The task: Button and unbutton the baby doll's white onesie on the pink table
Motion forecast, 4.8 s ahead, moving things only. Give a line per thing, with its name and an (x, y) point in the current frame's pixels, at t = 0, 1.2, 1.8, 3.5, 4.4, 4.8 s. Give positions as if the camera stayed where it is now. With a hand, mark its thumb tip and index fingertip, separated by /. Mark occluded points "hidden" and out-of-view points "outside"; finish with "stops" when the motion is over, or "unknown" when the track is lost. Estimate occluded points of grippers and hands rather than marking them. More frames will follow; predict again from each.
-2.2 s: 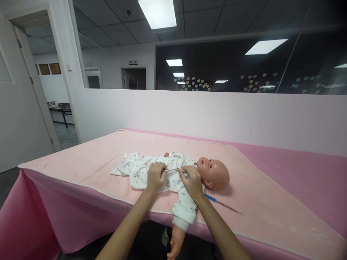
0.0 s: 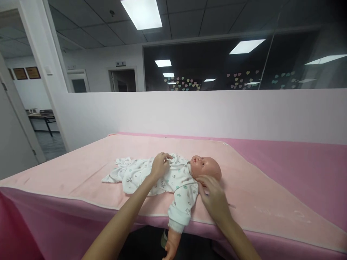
left hand: (167, 162)/(173, 161) (179, 150)/(176, 150) (150, 152)/(157, 151) (172, 154)/(168, 160) stops
right hand: (200, 184)/(195, 181) (181, 154)/(181, 151) (186, 157)/(185, 157) (216, 159)/(205, 160) (217, 160)/(207, 160) (215, 160)/(203, 161)

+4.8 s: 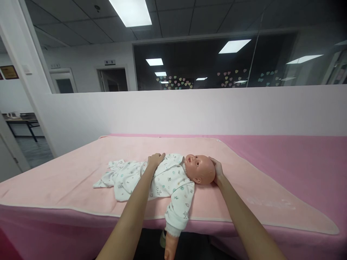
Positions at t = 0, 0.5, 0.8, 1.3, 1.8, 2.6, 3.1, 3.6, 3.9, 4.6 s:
left hand: (164, 154)/(162, 160) (165, 154)/(163, 159) (165, 154)/(163, 160) (165, 154)/(163, 160) (165, 154)/(163, 160) (165, 154)/(163, 160) (165, 154)/(163, 160) (161, 151)/(162, 152) (173, 161)/(175, 159) (166, 152)/(167, 158)
right hand: (208, 157)/(197, 159) (207, 158)/(197, 159) (209, 158)/(199, 159) (210, 157)/(202, 157) (207, 158)/(196, 159) (211, 157)/(201, 159) (207, 159)/(197, 159) (206, 158)/(196, 160) (205, 159)/(196, 160) (175, 161)/(173, 160)

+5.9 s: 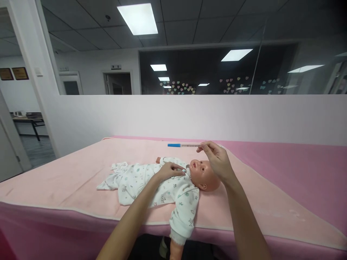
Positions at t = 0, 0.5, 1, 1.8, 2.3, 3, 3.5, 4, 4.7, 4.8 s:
pen with blue cap: (183, 145) (183, 159) (225, 203) stops
left hand: (185, 175)/(184, 171) (183, 169)/(183, 167) (181, 166)/(182, 163) (179, 170)/(182, 167) (180, 169)/(183, 168) (179, 171)/(182, 170) (179, 171)/(180, 170) stops
right hand: (203, 144)/(199, 149) (204, 159)/(199, 158) (242, 202)/(237, 198) (185, 174)/(178, 170) (183, 172)/(178, 168) (184, 172)/(179, 169) (185, 172)/(180, 169) (184, 173)/(178, 171) (181, 172)/(179, 171) (181, 172)/(179, 172)

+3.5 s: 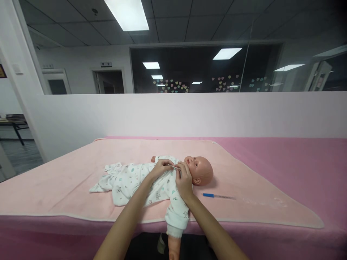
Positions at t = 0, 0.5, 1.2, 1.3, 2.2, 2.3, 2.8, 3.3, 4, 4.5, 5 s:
left hand: (173, 169)/(175, 167) (173, 169)/(172, 166) (173, 167)/(173, 165) (174, 166)/(173, 165) (161, 168)/(163, 165) (161, 168)/(163, 165) (162, 173)/(166, 168) (162, 175)/(164, 173) (162, 177)/(164, 173) (161, 177)/(162, 167) (161, 178)/(163, 167)
right hand: (179, 170)/(174, 166) (179, 171)/(172, 169) (175, 170)/(174, 169) (175, 170)/(173, 170) (163, 172)/(161, 173) (163, 173)/(161, 172) (164, 171)/(163, 172) (165, 172)/(163, 173) (167, 173)/(165, 175) (167, 174)/(165, 175) (168, 174)/(167, 178)

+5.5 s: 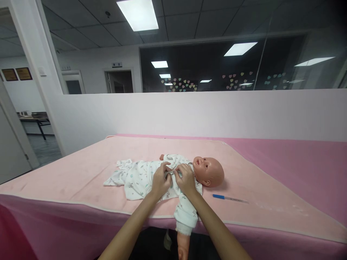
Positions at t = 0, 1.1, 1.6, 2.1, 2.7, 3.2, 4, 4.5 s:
left hand: (168, 175)/(171, 165) (168, 173)/(169, 165) (168, 175)/(170, 169) (158, 180)/(160, 177) (156, 178)/(159, 175) (159, 181)/(159, 182) (160, 179)/(161, 179) (160, 179)/(162, 177)
right hand: (176, 171)/(176, 174) (174, 175)/(172, 174) (174, 172)/(173, 172) (160, 181)/(158, 181) (162, 183)/(160, 182) (163, 176)/(162, 176) stops

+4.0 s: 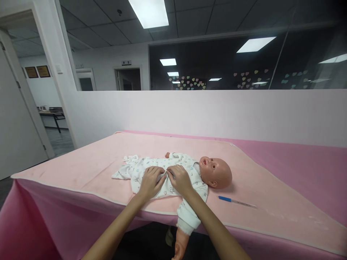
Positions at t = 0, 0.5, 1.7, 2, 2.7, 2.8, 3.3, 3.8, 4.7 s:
pen with blue cap: (237, 202) (237, 202) (237, 202) (237, 202) (237, 202) (237, 202) (237, 202) (237, 202) (222, 194)
right hand: (169, 172)/(167, 172) (169, 171)/(168, 172) (167, 173)/(166, 174) (168, 173)/(166, 175) (170, 172)/(168, 174) (170, 172)/(168, 173) (182, 171)/(177, 170) (255, 214)/(251, 206) (222, 196)/(231, 204)

